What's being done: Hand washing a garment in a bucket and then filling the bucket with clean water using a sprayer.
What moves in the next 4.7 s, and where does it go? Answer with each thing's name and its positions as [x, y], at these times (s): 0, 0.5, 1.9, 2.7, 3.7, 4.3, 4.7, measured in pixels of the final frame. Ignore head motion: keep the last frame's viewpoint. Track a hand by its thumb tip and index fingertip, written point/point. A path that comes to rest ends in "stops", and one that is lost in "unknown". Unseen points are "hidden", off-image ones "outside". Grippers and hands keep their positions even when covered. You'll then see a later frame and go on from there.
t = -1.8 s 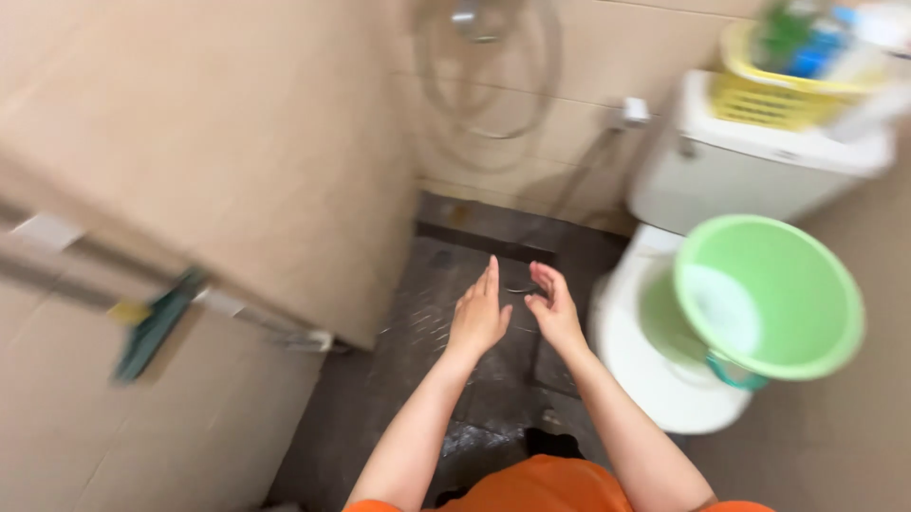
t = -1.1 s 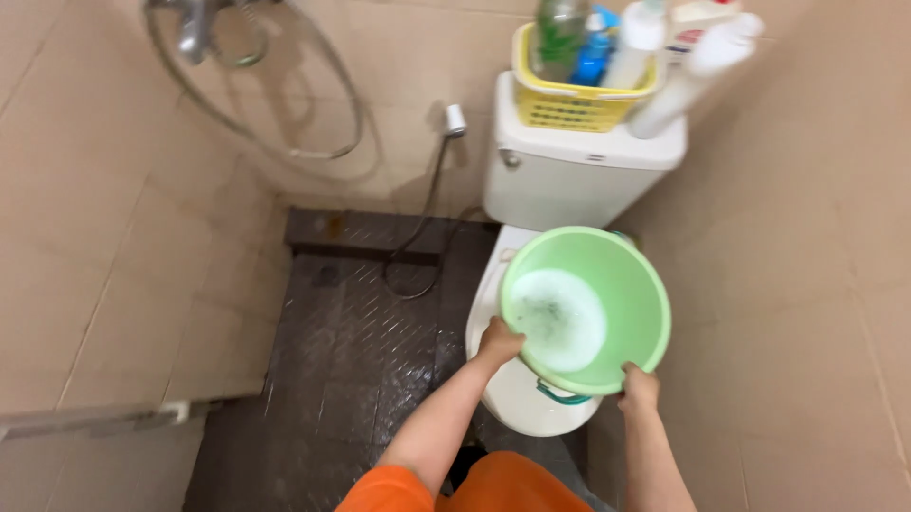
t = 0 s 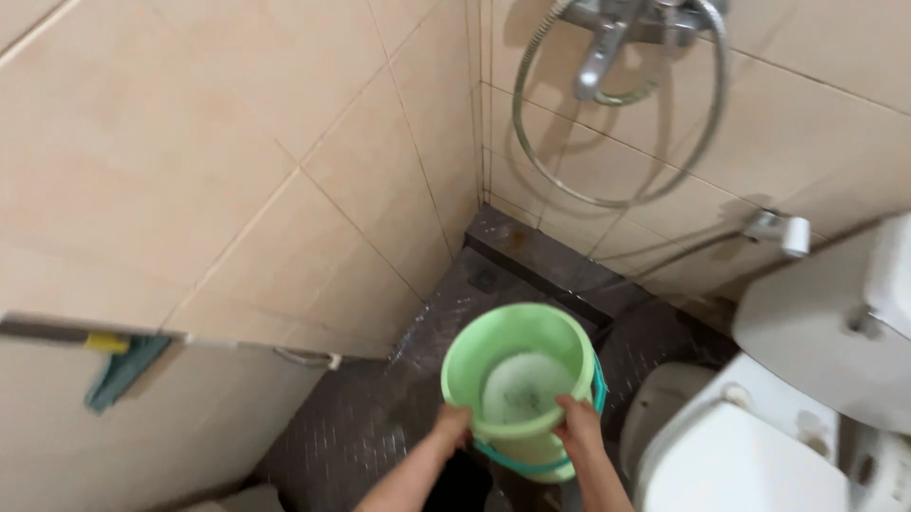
green plastic bucket with teal handle: [520, 381] [492, 327] [510, 352] [516, 346] [527, 319] [528, 284] [529, 298]
left hand: [475, 405]/[479, 413] [458, 352]/[439, 338] [467, 338]/[469, 340] [471, 333]/[471, 337] [477, 323]/[479, 329] [496, 316]/[504, 320] [481, 301]/[488, 308]
right hand: [562, 397]/[562, 395] [531, 355]/[529, 359] [509, 322]/[508, 329] [506, 309]/[506, 316] [490, 285]/[492, 292] [461, 280]/[467, 280] [513, 280]/[516, 284]

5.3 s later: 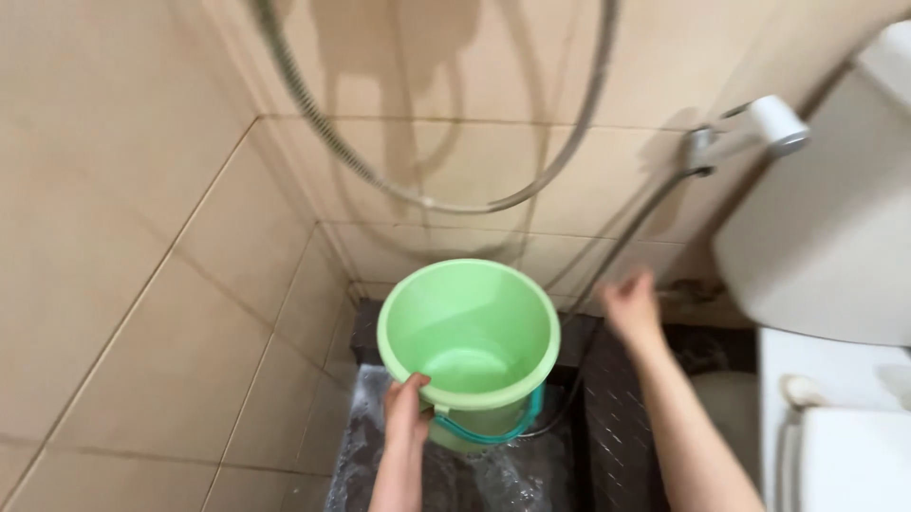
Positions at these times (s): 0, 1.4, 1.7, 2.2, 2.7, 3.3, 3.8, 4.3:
green plastic bucket with teal handle: [468, 344] [459, 414] [476, 415] [482, 391] [420, 368] [401, 412] [366, 483] [365, 487]
white handheld sprayer with metal hose: [762, 131] [545, 348] [517, 342] [479, 432] [510, 379] [475, 423] [446, 494] [430, 490]
left hand: [425, 376]/[425, 367] [361, 464]/[363, 445] [352, 491]/[355, 468] [367, 470]/[370, 428] [339, 445]/[340, 417] [345, 452]/[344, 435] [328, 474]/[341, 482] outside/[302, 499]
right hand: [604, 285]/[631, 272] [557, 380]/[551, 365] [537, 390]/[532, 378] [518, 464]/[487, 440] [529, 404]/[534, 384] [499, 460]/[481, 446] outside/[452, 499] outside/[423, 470]

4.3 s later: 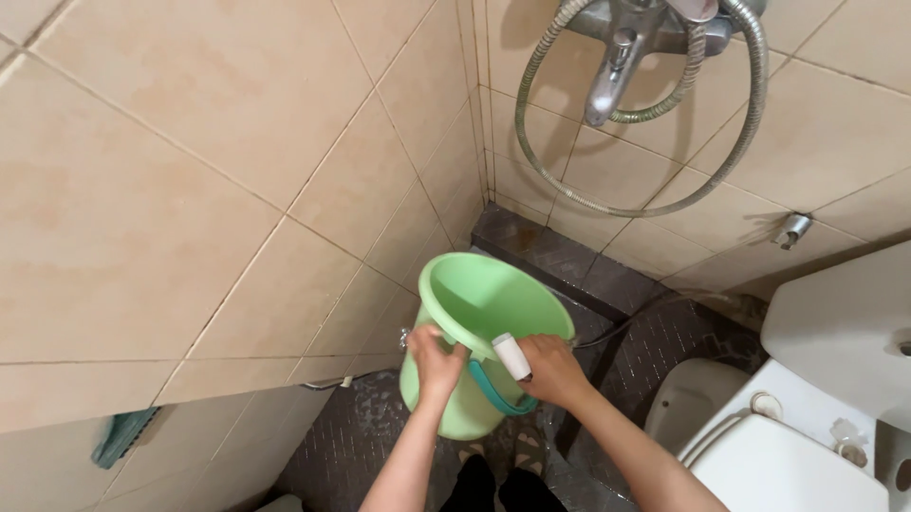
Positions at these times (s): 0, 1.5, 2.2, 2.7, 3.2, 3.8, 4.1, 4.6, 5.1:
green plastic bucket with teal handle: [484, 341] [528, 356] [504, 304] [508, 333] [509, 328] [511, 325] [515, 325] [516, 331] [519, 331]
white handheld sprayer with metal hose: [514, 358] [590, 278] [621, 272] [532, 308] [537, 331] [520, 327] [547, 341] [527, 332] [535, 294]
left hand: [460, 347]/[449, 332] [518, 278]/[515, 277] [512, 346]/[515, 338] [477, 392]/[485, 388] [465, 390]/[470, 389] [465, 385]/[472, 383] [469, 380]/[473, 379] [473, 376]/[476, 376] [477, 374]/[481, 374]
right hand: [520, 374]/[518, 347] [579, 294]/[582, 281] [608, 294]/[610, 278] [537, 327]/[534, 313] [538, 356]/[546, 358] [525, 342]/[527, 339] [561, 359]/[559, 354] [538, 354]/[528, 337] [535, 315]/[535, 304]

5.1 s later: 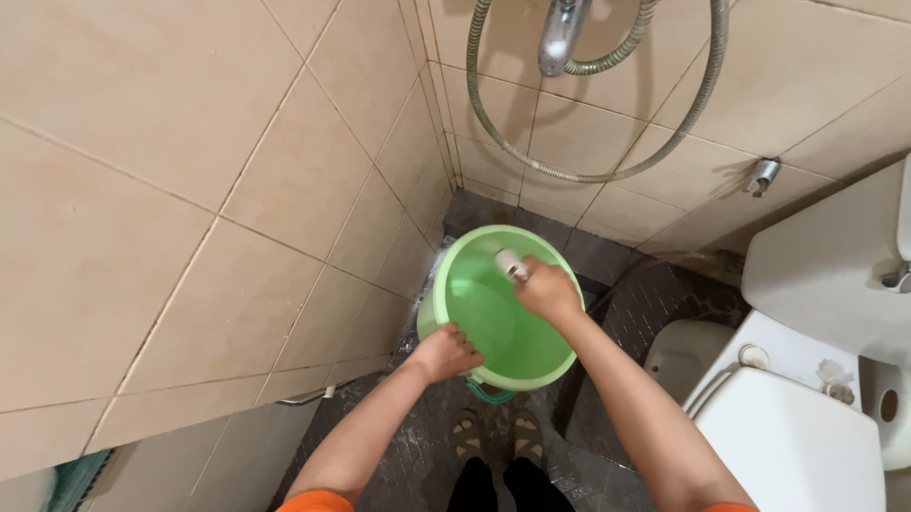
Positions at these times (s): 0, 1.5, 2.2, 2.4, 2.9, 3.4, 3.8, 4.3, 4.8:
green plastic bucket with teal handle: [503, 309] [502, 328] [524, 306] [521, 308] [521, 305] [476, 280] [483, 327] [497, 396] [520, 415]
white handheld sprayer with metal hose: [514, 266] [563, 276] [554, 216] [549, 216] [571, 222] [567, 262] [531, 311] [513, 436] [563, 449]
left hand: [462, 360]/[466, 359] [495, 263]/[490, 260] [478, 222]/[478, 229] [474, 223]/[474, 233] [501, 264]/[495, 243] [485, 358]/[489, 357] [477, 405]/[481, 404] [472, 484]/[479, 483] [488, 505]/[497, 503]
right hand: [517, 289]/[515, 276] [569, 299]/[565, 262] [554, 236]/[553, 218] [552, 237]/[548, 222] [567, 243]/[565, 226] [566, 283]/[568, 261] [538, 330]/[536, 312] [530, 455]/[521, 434] [579, 469]/[575, 450]

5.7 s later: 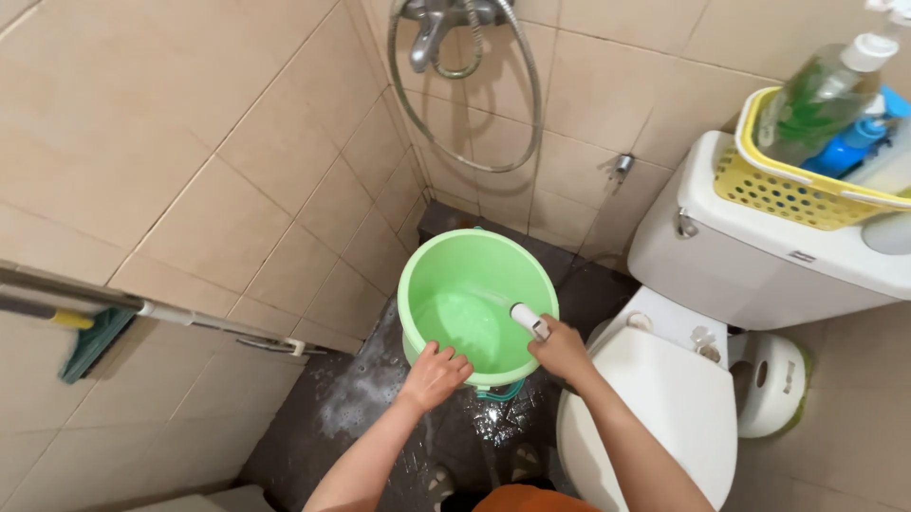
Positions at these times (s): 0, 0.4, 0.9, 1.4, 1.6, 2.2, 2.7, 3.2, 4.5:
green plastic bucket with teal handle: [478, 309] [555, 299] [680, 363] [695, 362] [695, 362] [695, 362] [695, 362] [695, 362] [687, 361]
white handheld sprayer with metal hose: [531, 323] [608, 375] [650, 421] [647, 391] [639, 363] [641, 350] [650, 344] [650, 342] [646, 353]
left hand: [455, 373]/[462, 372] [513, 363]/[520, 365] [594, 392]/[600, 396] [598, 398]/[599, 367] [596, 383]/[599, 363] [629, 354]/[619, 335] [630, 347]/[613, 332] [622, 344]/[618, 326] [599, 339]/[614, 316]
right hand: [534, 340]/[534, 325] [582, 385]/[587, 373] [619, 423]/[630, 415] [638, 382]/[639, 379] [641, 350]/[637, 349] [655, 362]/[682, 362] [687, 343]/[676, 350] [666, 448]/[637, 438] [616, 365]/[636, 331]

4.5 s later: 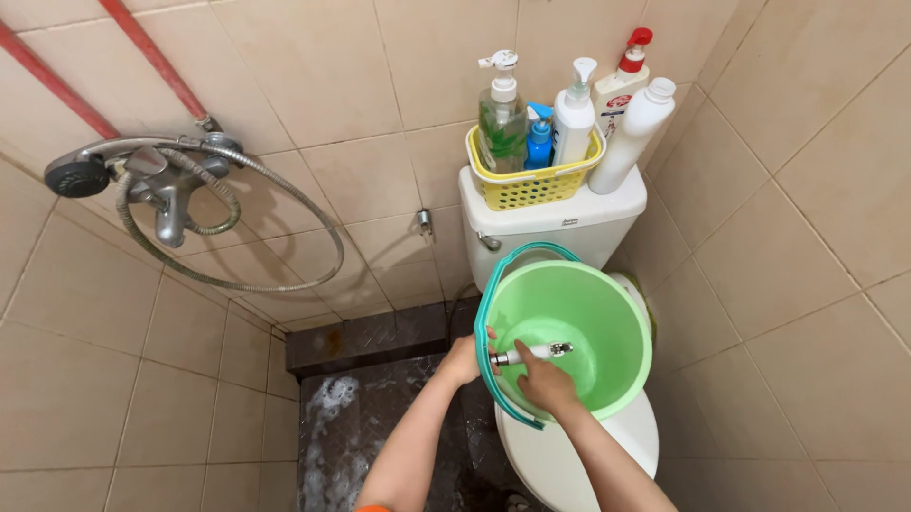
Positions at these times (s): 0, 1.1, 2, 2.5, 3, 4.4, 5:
green plastic bucket with teal handle: [565, 338] [568, 340] [550, 340] [545, 339] [542, 344] [549, 333] [547, 287]
white handheld sprayer with metal hose: [535, 353] [557, 344] [577, 364] [540, 319] [540, 307] [543, 317] hidden
translucent bottle cap: hidden hidden hidden hidden hidden [640, 284] [650, 87]
left hand: [495, 366]/[495, 339] [474, 358]/[473, 344] [517, 343]/[519, 332] [501, 324]/[504, 307] [508, 323]/[501, 303] [615, 354]/[599, 335] [658, 132]/[614, 89]
right hand: [520, 378]/[518, 340] [534, 350]/[549, 336] [548, 358]/[563, 343] [659, 331]/[651, 325] [652, 340]/[644, 339] [647, 278]/[636, 268] [650, 95]/[650, 66]

